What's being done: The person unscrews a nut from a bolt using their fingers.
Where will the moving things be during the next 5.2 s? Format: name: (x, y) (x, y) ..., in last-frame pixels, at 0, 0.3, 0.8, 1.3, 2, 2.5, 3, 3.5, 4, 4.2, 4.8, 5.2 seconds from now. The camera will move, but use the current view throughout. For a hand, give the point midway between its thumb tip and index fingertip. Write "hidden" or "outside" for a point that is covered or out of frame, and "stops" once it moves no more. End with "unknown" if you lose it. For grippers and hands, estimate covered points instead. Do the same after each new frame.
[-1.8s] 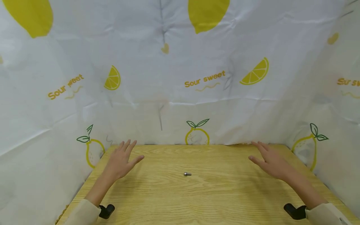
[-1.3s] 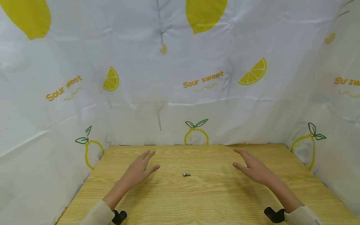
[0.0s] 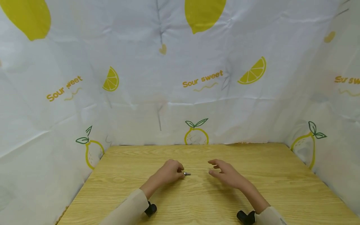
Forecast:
silver metal bolt: (187, 174) (188, 174) (188, 173) (191, 167) (194, 163) (195, 162) (195, 161) stops
small silver nut: (186, 174) hidden hidden hidden (192, 164) (196, 162) (196, 161) stops
left hand: (189, 176) (191, 177) (191, 176) (195, 170) (198, 166) (201, 164) (201, 163) stops
right hand: (212, 167) (208, 167) (204, 164) (202, 159) (204, 154) (201, 160) stops

